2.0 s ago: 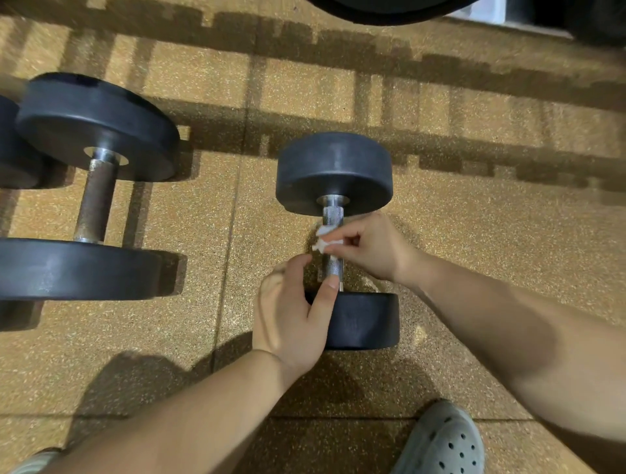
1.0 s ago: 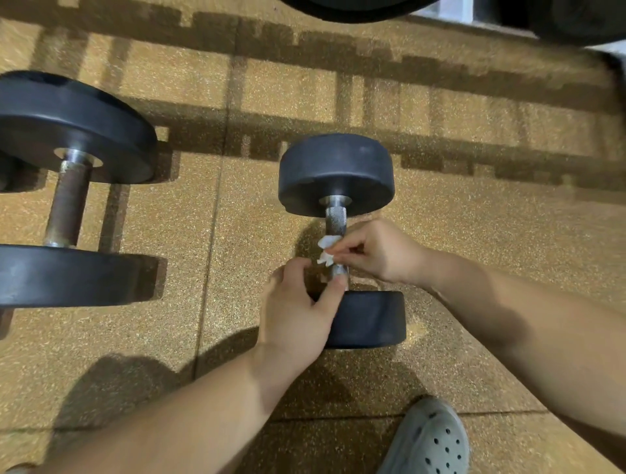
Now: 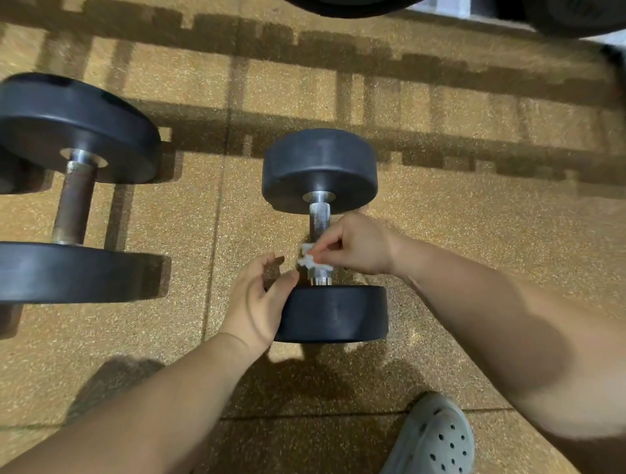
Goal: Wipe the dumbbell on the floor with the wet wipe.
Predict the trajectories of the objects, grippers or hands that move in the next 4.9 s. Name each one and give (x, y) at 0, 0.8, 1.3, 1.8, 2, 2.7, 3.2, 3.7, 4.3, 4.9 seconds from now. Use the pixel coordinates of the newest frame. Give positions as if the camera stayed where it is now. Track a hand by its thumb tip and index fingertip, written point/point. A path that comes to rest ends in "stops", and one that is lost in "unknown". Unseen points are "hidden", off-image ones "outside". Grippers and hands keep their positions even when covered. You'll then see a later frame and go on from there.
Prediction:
white wet wipe: (310, 259) (289, 247) (251, 228) (210, 236) (202, 238) (212, 206) (213, 217) (212, 244) (207, 241) (200, 206)
black dumbbell with chrome handle: (320, 241) (301, 241) (259, 240) (208, 239) (202, 239) (200, 239) (200, 239) (201, 239) (202, 238) (206, 240)
left hand: (297, 268)/(284, 257) (340, 277)/(288, 271) (217, 267)/(200, 265) (203, 270)/(186, 267) (193, 273)/(180, 264) (182, 272)/(174, 266) (181, 273)/(176, 266) (181, 272)/(173, 264) (186, 273)/(179, 262) (200, 273)/(190, 260)
right hand: (313, 255)/(309, 254) (297, 248)/(293, 246) (263, 231)/(258, 228) (216, 245)/(218, 242) (208, 236)/(210, 237) (215, 218)/(209, 211) (212, 228)/(216, 229) (210, 246)/(209, 244) (206, 240)/(210, 241) (196, 205)/(200, 202)

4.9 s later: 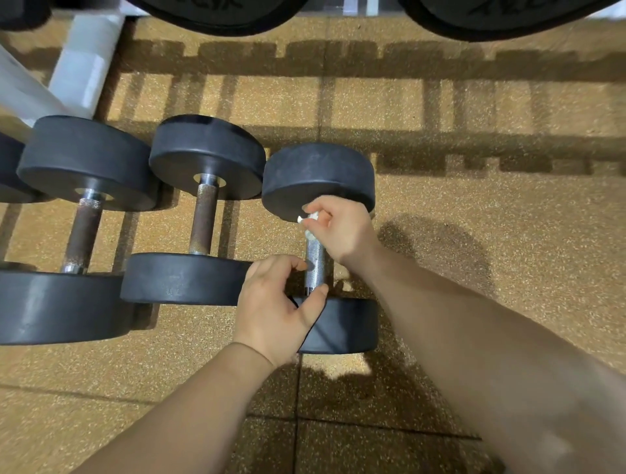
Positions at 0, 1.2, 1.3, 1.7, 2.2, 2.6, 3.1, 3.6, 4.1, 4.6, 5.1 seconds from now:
white wet wipe: (307, 221) (349, 245) (350, 240) (371, 252) (406, 274) (419, 273) (402, 256) (348, 246) (245, 246) (231, 193) (199, 197)
black dumbbell with chrome handle: (315, 252) (355, 252) (359, 252) (385, 252) (413, 253) (434, 254) (417, 255) (380, 250) stops
left hand: (320, 285)/(306, 272) (328, 306)/(337, 277) (338, 307)/(345, 274) (365, 298)/(337, 285) (396, 315)/(373, 295) (438, 318)/(401, 297) (401, 318)/(379, 289) (251, 247)/(238, 236) (182, 246)/(161, 251) (149, 218)/(140, 223) (168, 230)/(159, 252)
right hand: (304, 220)/(306, 217) (358, 241)/(345, 238) (364, 239)/(348, 232) (381, 243)/(373, 241) (408, 273)/(402, 268) (426, 272)/(420, 270) (410, 247)/(399, 251) (366, 238)/(361, 247) (239, 234)/(255, 241) (220, 199)/(216, 196) (197, 197)/(194, 189)

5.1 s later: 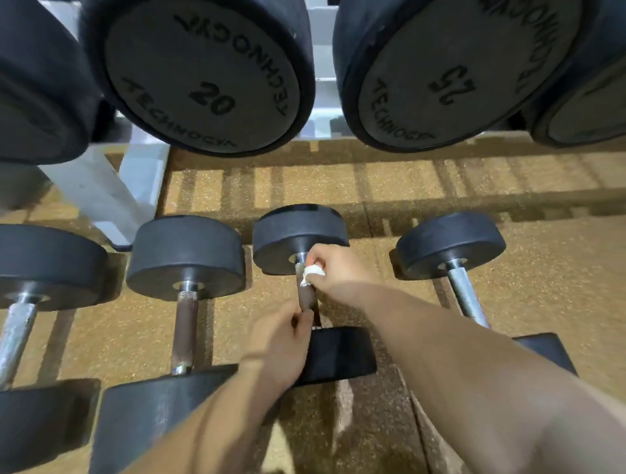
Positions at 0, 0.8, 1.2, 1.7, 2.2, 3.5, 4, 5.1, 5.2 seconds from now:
white wet wipe: (312, 273) (291, 271) (293, 278) (295, 273) (290, 272) (302, 309) (309, 276) (299, 268) (298, 293)
left hand: (305, 307)/(299, 329) (296, 318)/(289, 340) (287, 320)/(284, 341) (288, 320)/(287, 341) (290, 321)/(289, 341) (288, 322)/(286, 343) (286, 325)/(288, 340) (287, 321)/(286, 343) (286, 321)/(285, 344)
right hand: (311, 273)/(307, 266) (296, 267)/(292, 271) (300, 276)/(297, 273) (305, 272)/(297, 266) (299, 264)/(291, 263) (307, 311)/(301, 305) (318, 278)/(312, 274) (302, 273)/(301, 275) (306, 300)/(305, 299)

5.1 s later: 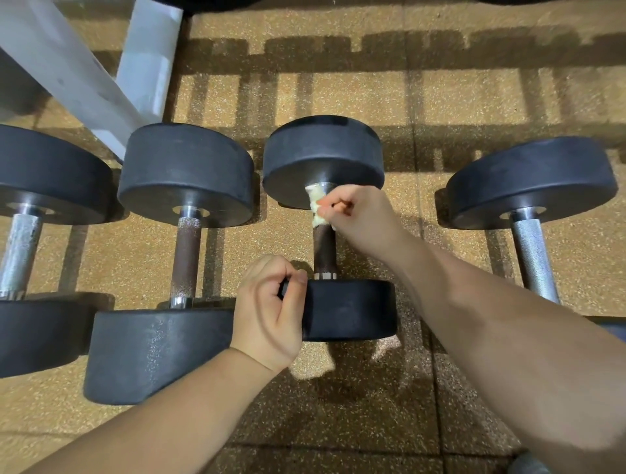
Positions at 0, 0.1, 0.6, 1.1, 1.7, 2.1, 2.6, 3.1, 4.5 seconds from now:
white wet wipe: (317, 203) (313, 234) (309, 251) (312, 246) (321, 214) (306, 228) (312, 205) (304, 222) (332, 241)
left hand: (293, 267)/(291, 292) (293, 266)/(290, 292) (291, 266)/(295, 288) (273, 269)/(270, 292) (300, 259)/(305, 269) (326, 282)/(314, 270) (315, 283)/(304, 274) (314, 284)/(303, 276) (335, 269)/(326, 267)
right hand: (321, 210)/(319, 212) (322, 243)/(321, 241) (322, 260)/(321, 256) (323, 256)/(325, 252) (333, 220)/(331, 212) (313, 221)/(310, 218) (328, 212)/(322, 207) (312, 217)/(310, 214) (330, 237)/(333, 243)

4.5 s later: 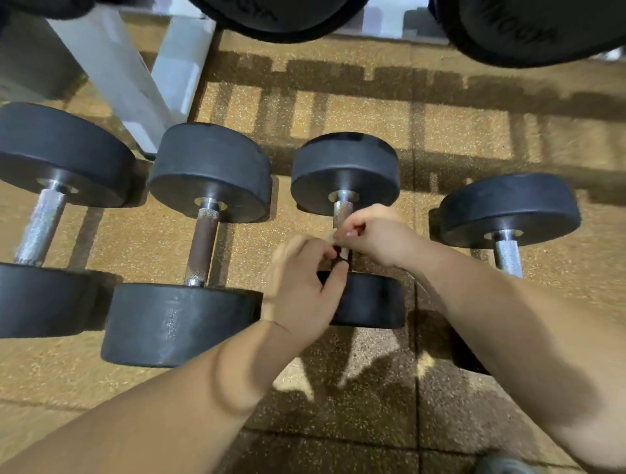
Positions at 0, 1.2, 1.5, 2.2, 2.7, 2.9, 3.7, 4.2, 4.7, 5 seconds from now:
white wet wipe: (337, 241) (378, 238) (381, 234) (389, 265) (387, 267) (380, 216) (349, 235) (328, 233) (310, 216) (312, 245)
small black dumbbell with rusty handle: (342, 233) (393, 238) (394, 239) (394, 236) (394, 237) (393, 237) (356, 235) (324, 234) stops
left hand: (343, 262)/(333, 262) (410, 297)/(362, 259) (413, 300)/(369, 261) (425, 301)/(375, 263) (423, 301)/(376, 256) (420, 299)/(376, 254) (395, 287)/(350, 237) (355, 257)/(315, 240) (350, 266)/(308, 237) (348, 266)/(308, 239)
right hand: (336, 238)/(339, 244) (388, 239)/(383, 241) (388, 232)/(388, 234) (385, 255)/(392, 257) (387, 261)/(379, 260) (389, 210)/(385, 206) (359, 231)/(360, 235) (333, 233)/(335, 235) (320, 219)/(321, 221) (316, 249)/(320, 248)

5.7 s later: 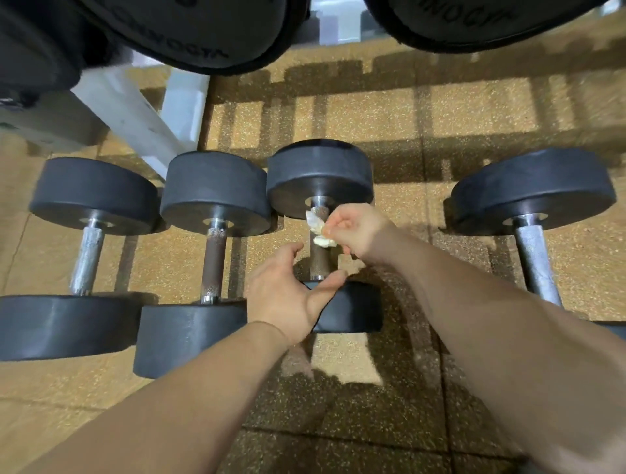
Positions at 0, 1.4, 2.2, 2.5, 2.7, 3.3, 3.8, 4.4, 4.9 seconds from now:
white wet wipe: (319, 229) (197, 267) (193, 275) (190, 257) (192, 272) (192, 239) (170, 249) (165, 271) (183, 270)
large black dumbbell with rusty handle: (213, 262) (211, 264) (209, 264) (212, 263) (211, 263) (203, 263) (175, 263) stops
left hand: (344, 270)/(305, 246) (162, 275)/(170, 284) (149, 280)/(172, 279) (156, 285)/(176, 277) (160, 287)/(176, 275) (196, 325)/(181, 274) (168, 304)/(160, 275) (158, 315)/(143, 273) (154, 313)/(143, 271)
right hand: (326, 231)/(327, 234) (201, 260)/(205, 266) (200, 274)/(196, 274) (198, 253)/(193, 251) (198, 264)/(196, 265) (203, 235)/(199, 236) (178, 255)/(173, 254) (175, 280)/(168, 281) (188, 276)/(186, 275)

